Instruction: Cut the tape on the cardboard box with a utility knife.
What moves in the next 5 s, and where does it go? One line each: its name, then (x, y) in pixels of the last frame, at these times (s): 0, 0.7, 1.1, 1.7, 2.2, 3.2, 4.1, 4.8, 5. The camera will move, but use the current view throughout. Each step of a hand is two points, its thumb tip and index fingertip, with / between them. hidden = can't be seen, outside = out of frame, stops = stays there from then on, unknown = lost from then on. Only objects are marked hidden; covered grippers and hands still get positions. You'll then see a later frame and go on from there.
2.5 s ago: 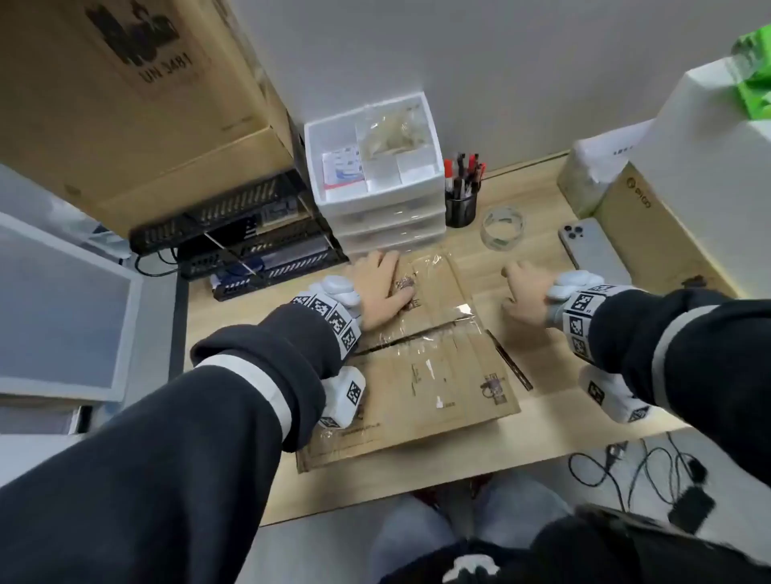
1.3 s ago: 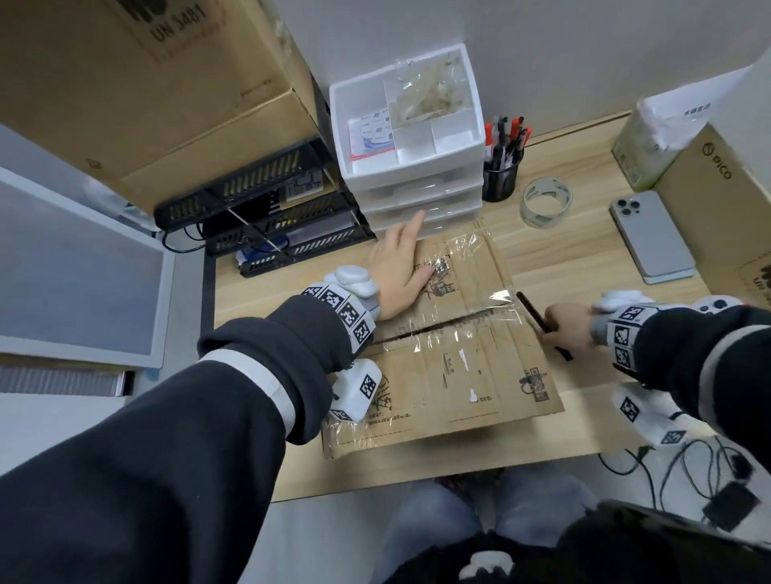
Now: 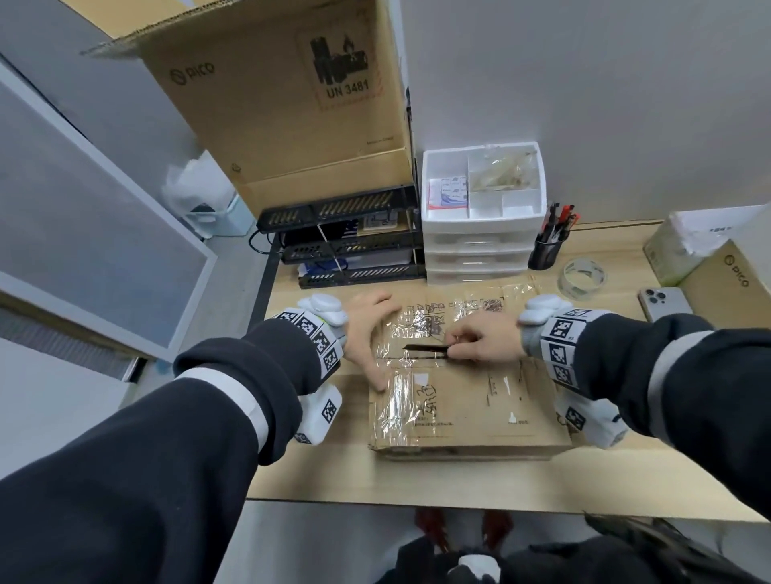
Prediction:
slim black utility knife: (431, 349) (408, 352) (420, 353) (447, 352) (465, 353) (472, 352) (495, 346) (524, 344) (526, 343)
left hand: (384, 385)/(396, 302) (391, 388)/(397, 302) (405, 393)/(396, 315) (420, 394)/(397, 324) (436, 375)/(419, 320) (435, 375)/(423, 300) (426, 375)/(421, 302) (443, 379)/(425, 312) (498, 382)/(478, 309)
right hand: (446, 350)/(455, 355) (421, 353)/(432, 360) (432, 351)/(455, 358) (459, 347)/(487, 352) (477, 348)/(504, 358) (485, 350)/(492, 346) (507, 344)/(521, 341) (537, 342)/(556, 336) (539, 342)/(557, 337)

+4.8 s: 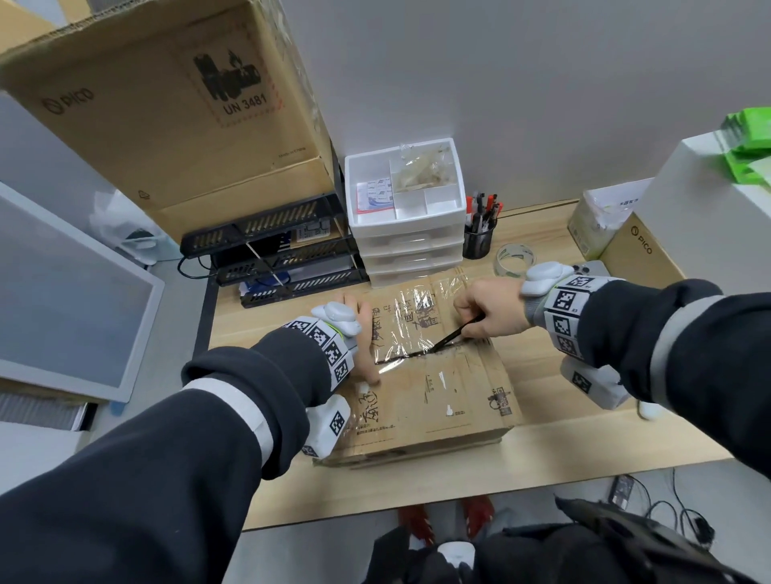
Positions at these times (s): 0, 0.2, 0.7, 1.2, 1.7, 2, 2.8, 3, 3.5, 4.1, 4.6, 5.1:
taped brown cardboard box: (416, 367) (416, 369) (418, 365) (420, 367) (421, 368) (420, 370) (410, 366) (401, 363) (405, 362) (402, 364) (404, 362) (391, 364)
slim black utility knife: (449, 337) (451, 336) (484, 329) (505, 326) (540, 321) (542, 295) (491, 304) (483, 304) (477, 307) (492, 323) (519, 316) (510, 293)
left hand: (383, 382)/(361, 317) (431, 377)/(410, 307) (446, 389)/(421, 299) (441, 387)/(420, 316) (445, 382)/(420, 311) (419, 367)/(411, 302) (409, 356)/(407, 284) (398, 347)/(389, 284) (402, 346)/(386, 289) (404, 348)/(388, 292) (401, 344)/(386, 289) (388, 334)/(352, 289)
right hand: (465, 332)/(479, 325) (467, 332)/(481, 325) (500, 322)/(516, 317) (521, 325)/(541, 320) (558, 318)/(576, 324) (556, 302)/(573, 315) (507, 309)/(513, 328) (499, 309)/(505, 328) (494, 311)/(505, 328) (508, 324)/(528, 341) (527, 323)/(548, 346) (476, 328)/(496, 326)

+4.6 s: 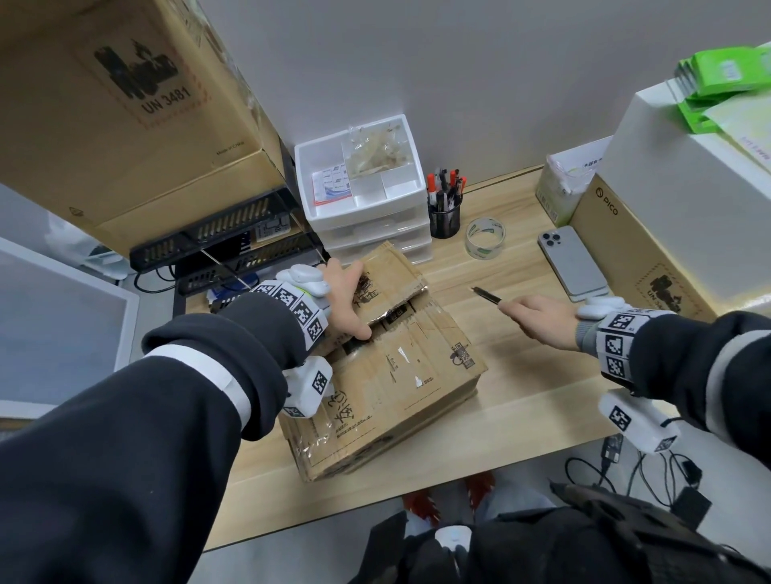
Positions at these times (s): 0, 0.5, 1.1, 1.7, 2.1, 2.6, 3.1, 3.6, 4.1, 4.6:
taped brown cardboard box: (378, 358) (366, 361) (367, 360) (362, 366) (357, 368) (346, 383) (344, 382) (357, 364) stops
slim black utility knife: (490, 297) (478, 275) (444, 290) (453, 259) (474, 310) (444, 241) (452, 256) (438, 259) (429, 297) (436, 303)
left hand: (373, 340)/(353, 284) (358, 332)/(318, 288) (355, 317)/(321, 285) (312, 331)/(278, 333) (314, 327)/(284, 301) (304, 373)/(270, 329) (322, 376)/(328, 306) (318, 369)/(296, 314) (322, 371)/(296, 318) (319, 374)/(294, 321)
right hand: (498, 304)/(521, 324) (447, 315)/(468, 310) (420, 343)/(440, 333) (433, 275)/(465, 290) (424, 292)/(465, 304) (415, 271)/(427, 277) (423, 279)/(434, 297) (437, 276)/(440, 290) (447, 299)/(448, 315) (454, 307)/(460, 322)

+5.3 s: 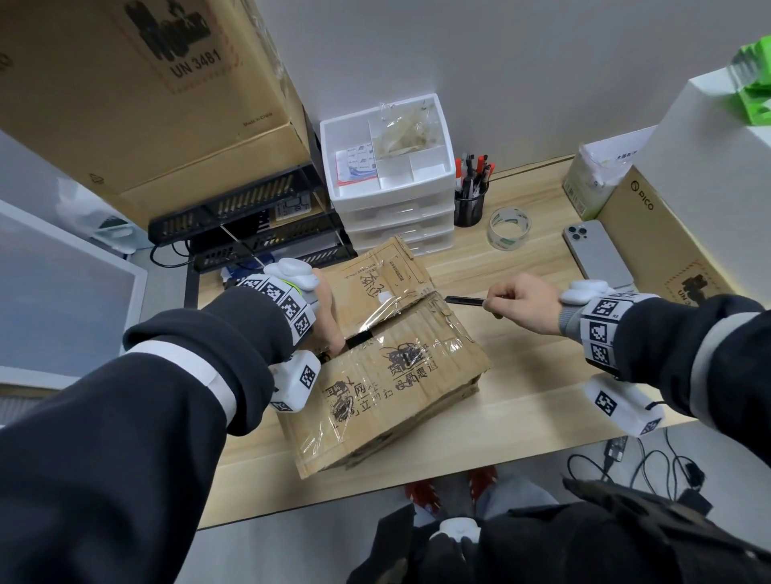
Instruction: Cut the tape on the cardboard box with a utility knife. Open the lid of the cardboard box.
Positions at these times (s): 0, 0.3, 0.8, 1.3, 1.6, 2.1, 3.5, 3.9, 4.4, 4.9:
slim black utility knife: (469, 301) (473, 302) (488, 285) (483, 305) (477, 317) (486, 324) (446, 354) stops
left hand: (337, 349)/(317, 310) (339, 348)/(315, 311) (340, 355)/(314, 308) (344, 356)/(314, 290) (343, 355)/(314, 288) (343, 357)/(315, 294) (358, 363)/(333, 301) (342, 340)/(331, 289) (317, 297)/(326, 281) (313, 277)/(304, 290)
right hand: (485, 304)/(497, 319) (489, 306)/(502, 321) (505, 298)/(505, 312) (499, 334)/(490, 337) (502, 350)/(481, 348) (509, 354)/(501, 349) (418, 281)/(427, 277) (405, 271)/(418, 262) (378, 231)/(403, 228) (397, 285)/(401, 274)

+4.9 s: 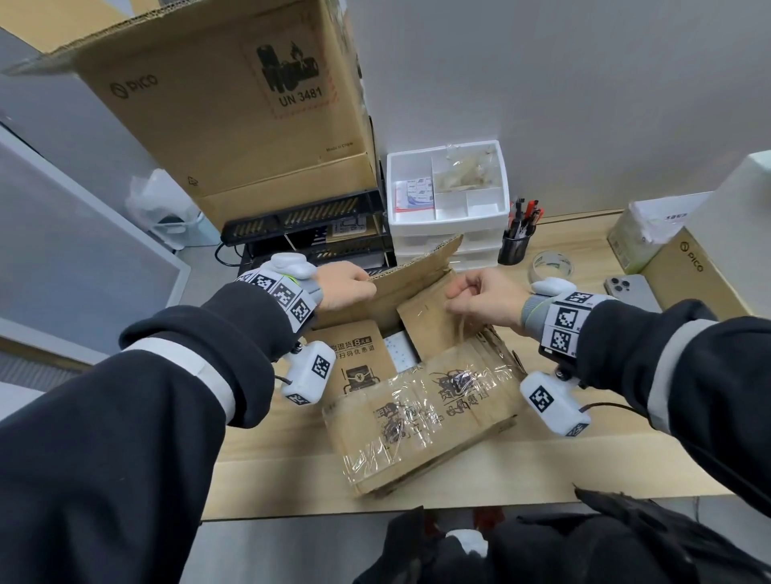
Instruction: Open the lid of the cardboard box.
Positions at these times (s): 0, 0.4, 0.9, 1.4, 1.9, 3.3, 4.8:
taped brown cardboard box: (416, 379) (417, 367) (418, 368) (417, 371) (410, 369) (430, 398) (446, 401)
left hand: (368, 291)/(358, 302) (348, 258)/(330, 261) (347, 256)/(329, 257) (338, 261)/(320, 256) (305, 299)/(279, 296) (325, 360)/(297, 356) (445, 367)/(459, 363)
right hand: (444, 309)/(449, 299) (477, 332)/(468, 321) (487, 327)/(483, 314) (445, 372)/(434, 352) (472, 343)/(462, 328) (547, 291)/(540, 284) (501, 279)/(500, 286)

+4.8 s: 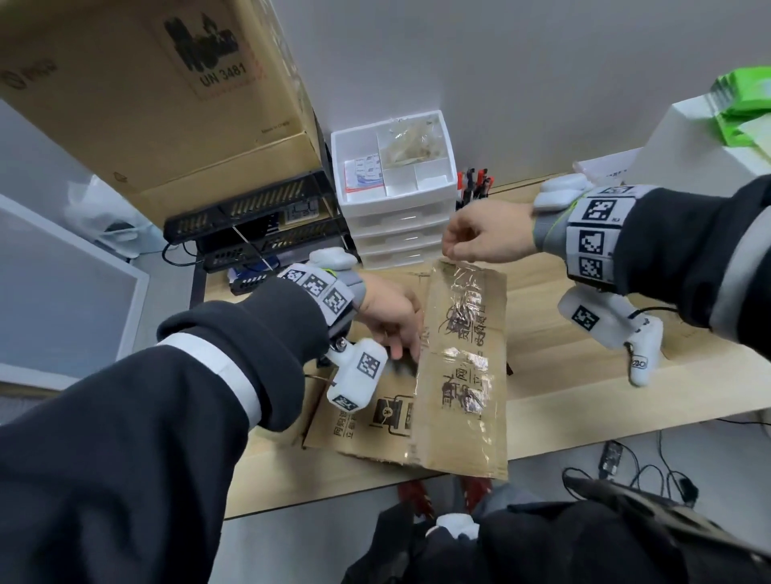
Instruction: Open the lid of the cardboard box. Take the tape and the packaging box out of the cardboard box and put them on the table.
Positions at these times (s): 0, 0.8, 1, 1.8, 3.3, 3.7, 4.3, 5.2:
taped brown cardboard box: (407, 376) (442, 380) (418, 374) (425, 363) (427, 377) (433, 392) (426, 382) (466, 376)
left hand: (404, 342)/(417, 337) (463, 366)/(484, 359) (409, 371)/(410, 362) (397, 406)/(387, 392) (396, 493)/(385, 481) (378, 345)/(374, 329) (346, 315)/(348, 294) (388, 286)/(372, 284)
right hand: (449, 249)/(449, 257) (491, 310)/(515, 314) (490, 325)/(504, 319) (480, 230)/(485, 229) (471, 363)/(449, 339) (458, 285)/(468, 276) (457, 275)/(445, 260) (461, 327)/(451, 308)

